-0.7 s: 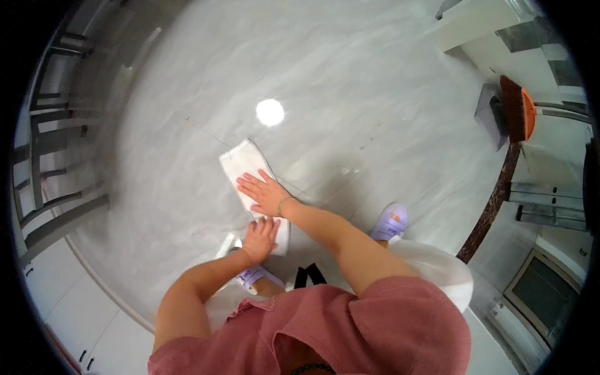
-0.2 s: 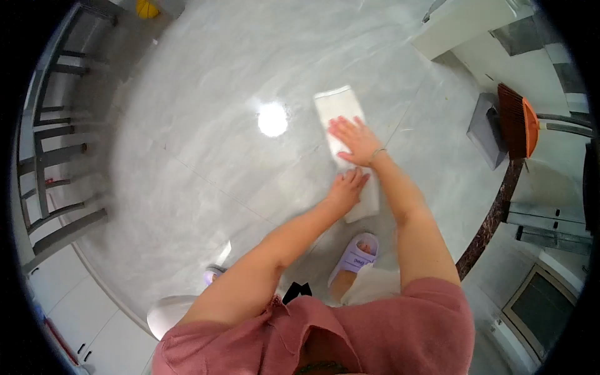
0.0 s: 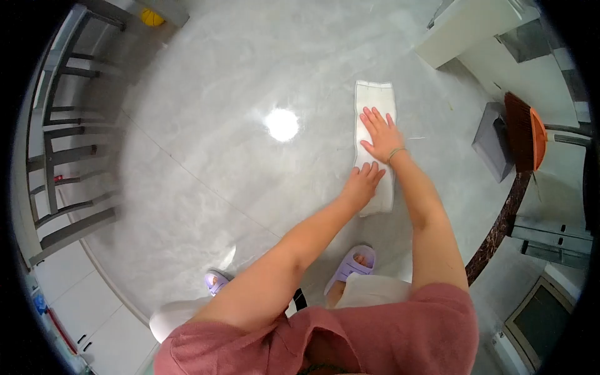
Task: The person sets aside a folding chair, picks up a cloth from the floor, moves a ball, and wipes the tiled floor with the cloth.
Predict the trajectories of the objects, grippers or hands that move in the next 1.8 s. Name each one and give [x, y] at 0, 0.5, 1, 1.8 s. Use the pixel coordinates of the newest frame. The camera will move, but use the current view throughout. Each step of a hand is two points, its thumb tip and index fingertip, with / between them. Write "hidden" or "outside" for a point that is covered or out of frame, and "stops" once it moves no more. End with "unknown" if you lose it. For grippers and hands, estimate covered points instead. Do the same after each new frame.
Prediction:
white folded cloth: [375, 146] [282, 158] [375, 146] [404, 134]
left hand: [371, 194]/[383, 169] [302, 207]/[295, 181] [352, 193]/[365, 174] [383, 180]/[393, 159]
right hand: [364, 141]/[363, 114] [266, 166]/[256, 141] [357, 141]/[367, 114] [394, 126]/[405, 102]

